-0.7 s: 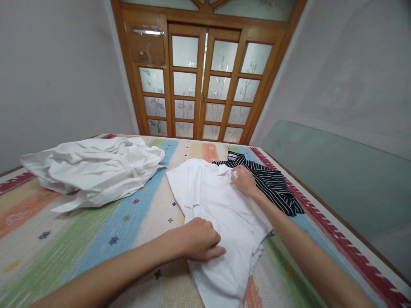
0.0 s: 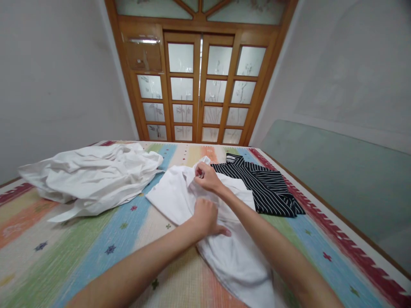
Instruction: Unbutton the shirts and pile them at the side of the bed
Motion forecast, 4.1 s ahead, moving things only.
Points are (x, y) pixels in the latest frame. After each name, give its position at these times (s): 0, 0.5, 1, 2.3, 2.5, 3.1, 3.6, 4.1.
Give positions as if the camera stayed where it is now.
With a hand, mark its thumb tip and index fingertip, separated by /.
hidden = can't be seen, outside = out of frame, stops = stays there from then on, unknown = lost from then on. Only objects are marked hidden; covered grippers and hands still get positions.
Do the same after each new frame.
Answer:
white button-up shirt: (212, 218) (194, 215) (198, 215) (197, 214) (197, 215) (196, 213) stops
left hand: (232, 235)/(211, 217) (224, 209)/(221, 203) (193, 180)/(193, 177) (189, 178)/(189, 178) (189, 177)/(189, 179) (187, 175)/(189, 178) (180, 172)/(180, 178) (180, 166)/(180, 172)
right hand: (198, 178)/(199, 176) (195, 183)/(187, 176) (196, 177)/(193, 176) (192, 174)/(194, 178) (192, 174)/(195, 178) (190, 174)/(194, 178) (201, 170)/(202, 172) (189, 174)/(195, 182)

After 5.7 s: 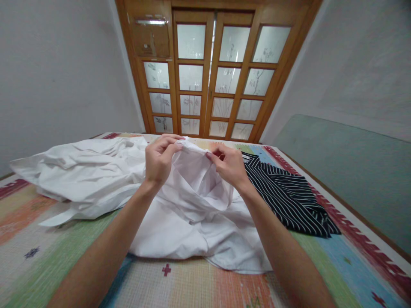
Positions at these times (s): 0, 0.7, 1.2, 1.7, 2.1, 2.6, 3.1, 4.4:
white button-up shirt: (198, 212) (203, 219) (203, 221) (203, 221) (202, 217) (208, 217) (212, 219) (211, 219)
left hand: (180, 145)/(183, 150) (207, 169)/(201, 173) (202, 171)/(199, 172) (202, 172)/(208, 177) (198, 162)/(201, 165) (196, 155)/(196, 156) (197, 169)/(204, 158) (205, 173)/(207, 181)
right hand: (207, 153)/(211, 160) (208, 164)/(210, 170) (210, 170)/(208, 173) (209, 169)/(208, 174) (223, 156)/(222, 160) (214, 155)/(218, 164) (211, 171)/(214, 181) (208, 173)/(214, 183)

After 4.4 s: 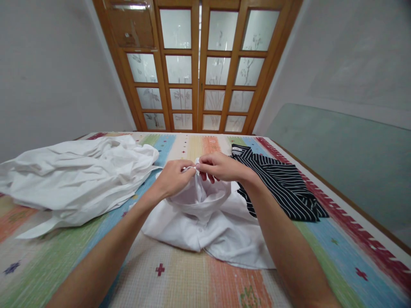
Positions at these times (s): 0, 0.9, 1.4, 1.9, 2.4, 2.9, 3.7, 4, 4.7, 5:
left hand: (194, 169)/(197, 178) (200, 170)/(198, 177) (200, 170)/(203, 170) (199, 167)/(205, 173) (204, 166)/(207, 178) (205, 168)/(207, 177) (206, 172)/(202, 180) (201, 170)/(202, 178) (199, 163)/(202, 166) (200, 167)/(204, 170)
right hand: (197, 169)/(203, 179) (202, 168)/(206, 176) (201, 169)/(208, 179) (200, 166)/(206, 175) (202, 167)/(208, 176) (204, 169)/(209, 178) (203, 165)/(203, 173) (199, 165)/(202, 171) (205, 169)/(209, 177) (200, 161)/(205, 168)

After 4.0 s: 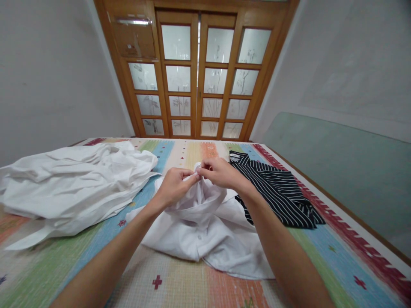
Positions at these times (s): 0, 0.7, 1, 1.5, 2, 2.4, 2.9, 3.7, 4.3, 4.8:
white button-up shirt: (200, 222) (201, 220) (200, 221) (200, 222) (199, 220) (192, 185) (195, 207) (199, 209) (198, 206) (197, 197)
left hand: (201, 176)/(201, 184) (199, 169)/(201, 173) (200, 173)/(204, 177) (199, 171)/(202, 177) (192, 164)/(192, 169) (164, 146)/(166, 146) (176, 156)/(177, 162) (199, 178)/(197, 182) (201, 174)/(203, 176) (173, 150)/(173, 151)
right hand: (199, 171)/(202, 177) (204, 176)/(208, 183) (199, 168)/(204, 174) (198, 168)/(202, 175) (202, 173)/(204, 178) (234, 136)/(228, 141) (194, 177)/(204, 186) (197, 169)/(202, 176) (199, 172)/(207, 177) (220, 149)/(218, 152)

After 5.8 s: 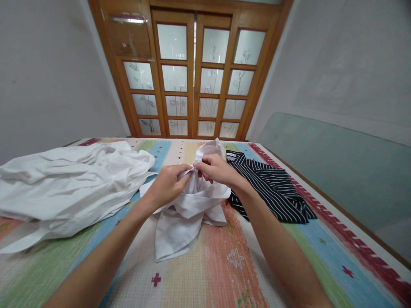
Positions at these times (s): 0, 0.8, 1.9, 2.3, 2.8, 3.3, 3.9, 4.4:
left hand: (191, 175)/(197, 173) (190, 167)/(194, 171) (195, 170)/(195, 173) (192, 168)/(191, 170) (194, 168)/(190, 171) (194, 172)/(189, 175) (194, 173)/(192, 175) (197, 175)/(194, 181)

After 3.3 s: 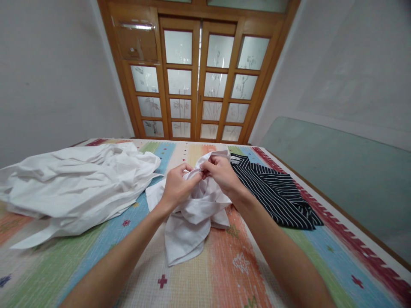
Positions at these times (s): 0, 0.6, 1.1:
left hand: (201, 175)/(196, 177) (202, 175)/(199, 177) (205, 177)/(202, 184)

